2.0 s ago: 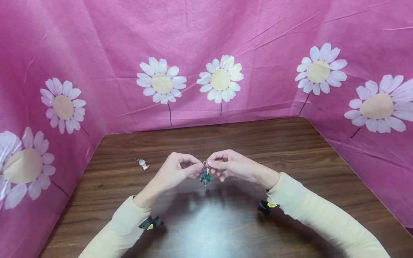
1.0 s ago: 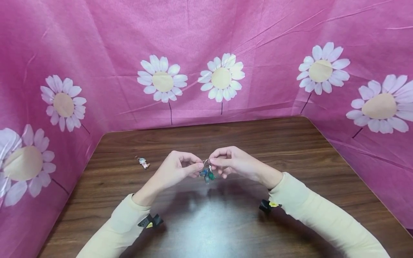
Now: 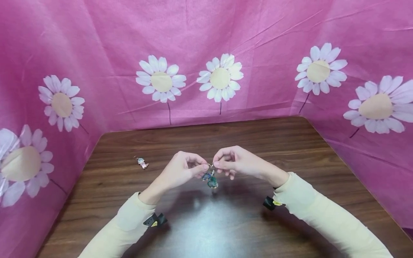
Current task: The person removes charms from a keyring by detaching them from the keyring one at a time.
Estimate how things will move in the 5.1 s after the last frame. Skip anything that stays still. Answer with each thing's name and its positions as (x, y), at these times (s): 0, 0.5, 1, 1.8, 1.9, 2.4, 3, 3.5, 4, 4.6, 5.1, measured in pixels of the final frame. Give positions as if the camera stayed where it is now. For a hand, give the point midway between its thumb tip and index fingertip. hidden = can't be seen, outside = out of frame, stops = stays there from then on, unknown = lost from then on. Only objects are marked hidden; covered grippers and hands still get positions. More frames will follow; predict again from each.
metal keyring with keys: (212, 168) (213, 158) (213, 155) (219, 154) (218, 154) (217, 154) (212, 154) (211, 154) (208, 154) (205, 159) (205, 160)
blue figure charm: (206, 177) (210, 172) (206, 172) (136, 169) (130, 172) (127, 174) (126, 171) stops
green figure charm with white feet: (212, 183) (217, 176) (218, 167) (223, 173) (222, 170) (218, 170) (214, 170) (212, 171) (209, 170) (204, 175) (204, 178)
small dark green charm: hidden (212, 176) (211, 166) (217, 165) (216, 164) (213, 166) (209, 166) (208, 166) (204, 166) hidden hidden
left hand: (212, 169) (211, 171) (205, 171) (137, 159) (132, 161) (126, 166) (122, 166) (123, 162) (191, 173) (210, 167) (208, 165)
right hand: (218, 167) (218, 158) (219, 152) (225, 151) (224, 152) (223, 151) (218, 151) (217, 151) (213, 151) (211, 158) (209, 158)

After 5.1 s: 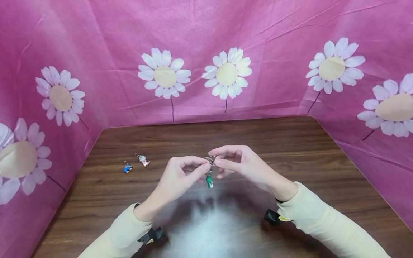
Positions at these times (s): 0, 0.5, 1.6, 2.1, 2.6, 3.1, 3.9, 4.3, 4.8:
metal keyring with keys: (211, 161) (212, 163) (213, 164) (213, 168) (212, 171) (211, 170) (211, 167) (212, 167) (213, 170)
small dark green charm: hidden hidden hidden (214, 176) (212, 186) (212, 185) hidden hidden (214, 187)
right hand: (215, 160) (217, 164) (219, 168) (221, 166) (217, 169) stops

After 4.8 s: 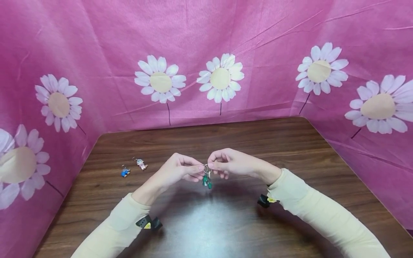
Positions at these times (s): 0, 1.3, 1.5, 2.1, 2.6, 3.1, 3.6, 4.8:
green figure charm with white feet: (205, 181) (203, 179) (200, 181) (207, 182) (206, 178) (201, 181) (200, 188) (172, 186)
small dark green charm: (210, 186) hidden hidden (213, 185) hidden hidden hidden (208, 173)
left hand: (208, 170) (203, 174) (205, 174) (207, 173) (207, 173) (207, 173) (206, 174) (176, 177)
right hand: (212, 170) (207, 169) (208, 169) (210, 172) (213, 168) (212, 172) (211, 161) (218, 160)

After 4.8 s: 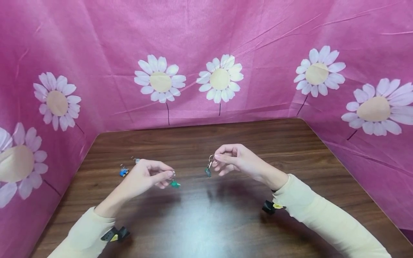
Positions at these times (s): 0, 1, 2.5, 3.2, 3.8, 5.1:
metal keyring with keys: (210, 162) (209, 165) (206, 165) (203, 162) (199, 162) (199, 162)
green figure charm with white feet: (175, 185) (121, 182) (117, 179) stops
small dark green charm: (208, 173) (207, 175) (204, 176) (207, 175) (198, 173) hidden
left hand: (176, 177) (113, 177) (124, 164) (206, 171) (201, 165) (205, 173)
right hand: (218, 160) (216, 164) (212, 164) (208, 161) (207, 161) (204, 160)

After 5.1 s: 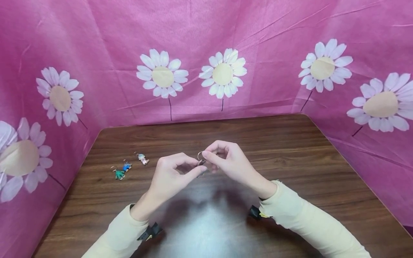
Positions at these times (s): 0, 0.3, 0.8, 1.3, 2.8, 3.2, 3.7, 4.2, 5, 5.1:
metal keyring with keys: (201, 158) (202, 159) (203, 160) (205, 159) (207, 173) (207, 173) (206, 170) (208, 175) (207, 167) (207, 170)
small dark green charm: hidden hidden (198, 173) (205, 177) (203, 184) (201, 184) (200, 184) (202, 184) (205, 174) (200, 181)
left hand: (207, 169) (207, 171) (203, 166) (205, 166) (209, 174) (209, 175) (209, 174) (210, 178) (209, 171) (209, 171)
right hand: (207, 157) (207, 157) (209, 159) (211, 159) (210, 171) (210, 169) (212, 169) (215, 175) (214, 168) (213, 169)

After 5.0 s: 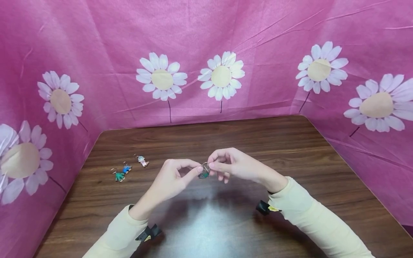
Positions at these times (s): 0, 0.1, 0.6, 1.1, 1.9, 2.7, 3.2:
metal keyring with keys: (206, 168) (206, 170) (206, 167) (208, 174) (207, 168) (243, 153) hidden
small dark green charm: (204, 175) (199, 182) (205, 179) (204, 183) (207, 180) (171, 164) hidden
left hand: (208, 171) (208, 172) (209, 174) (209, 177) (209, 175) (171, 156) unknown
right hand: (213, 168) (212, 170) (211, 166) (211, 172) (212, 164) (247, 148) unknown

